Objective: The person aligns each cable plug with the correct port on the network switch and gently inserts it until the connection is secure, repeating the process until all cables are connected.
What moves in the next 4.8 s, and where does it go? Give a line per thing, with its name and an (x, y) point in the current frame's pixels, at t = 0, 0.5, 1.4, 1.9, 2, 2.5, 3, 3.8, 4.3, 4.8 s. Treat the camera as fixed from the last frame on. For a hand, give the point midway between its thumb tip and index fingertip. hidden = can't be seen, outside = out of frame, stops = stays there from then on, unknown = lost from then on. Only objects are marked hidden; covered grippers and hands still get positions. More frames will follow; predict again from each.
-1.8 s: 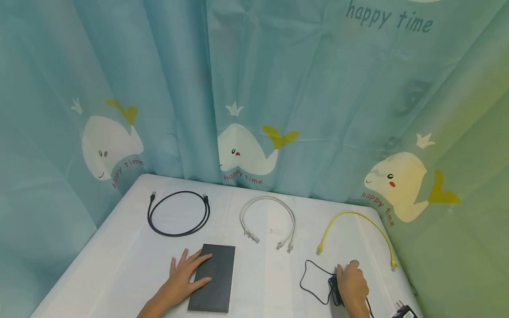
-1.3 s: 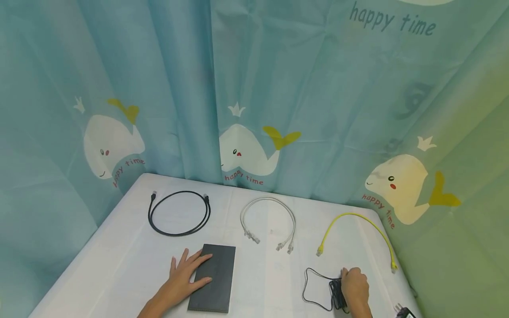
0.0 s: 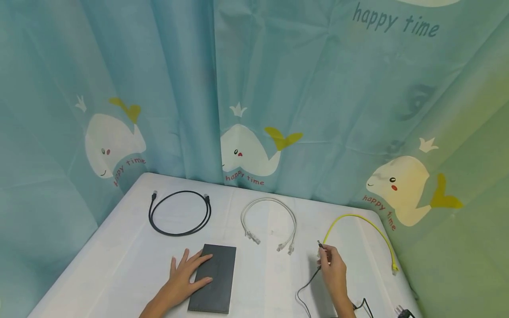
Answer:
black power adapter with cord: (302, 290) (341, 297) stops
right hand: (322, 248) (289, 246) (255, 253) (244, 256) stops

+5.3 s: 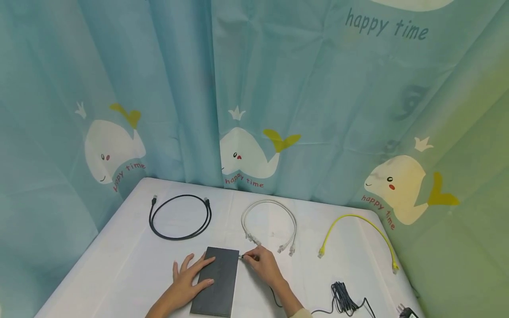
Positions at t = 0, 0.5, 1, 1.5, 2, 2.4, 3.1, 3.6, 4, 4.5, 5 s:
right hand: (243, 258) (243, 257) (243, 258) (241, 259) (240, 259) (240, 259) (239, 258) (239, 258) (241, 259) (244, 261) (261, 250)

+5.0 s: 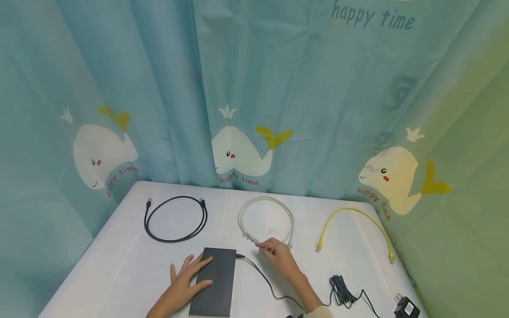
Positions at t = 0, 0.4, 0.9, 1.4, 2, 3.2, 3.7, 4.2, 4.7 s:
yellow ethernet cable: (358, 209) (358, 209) (358, 209) (358, 209) (360, 212) (360, 216) (361, 217) (361, 220) (359, 221)
right hand: (258, 248) (287, 235) (317, 237) (322, 245) (319, 250) (309, 246) (318, 241) (314, 243) (308, 249)

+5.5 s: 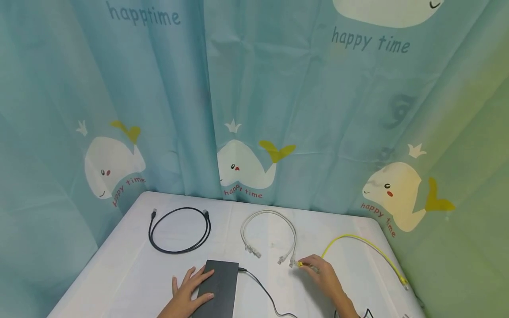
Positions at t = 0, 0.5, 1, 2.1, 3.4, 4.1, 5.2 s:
yellow ethernet cable: (356, 237) (352, 239) (351, 240) (345, 244) (335, 255) (329, 262) (322, 268)
right hand: (299, 267) (293, 272) (290, 273) (281, 281) (264, 292) (255, 295) (246, 302)

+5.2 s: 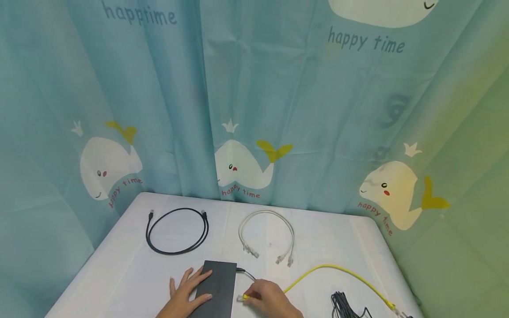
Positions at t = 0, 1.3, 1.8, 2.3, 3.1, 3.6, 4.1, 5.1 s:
right hand: (244, 302) (239, 305) (236, 310) stops

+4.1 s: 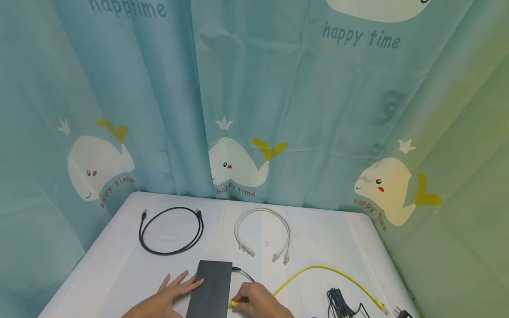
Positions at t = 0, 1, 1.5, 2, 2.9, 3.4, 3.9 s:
right hand: (231, 310) (229, 309) (229, 308) (230, 308) (237, 296) (262, 269) (274, 257)

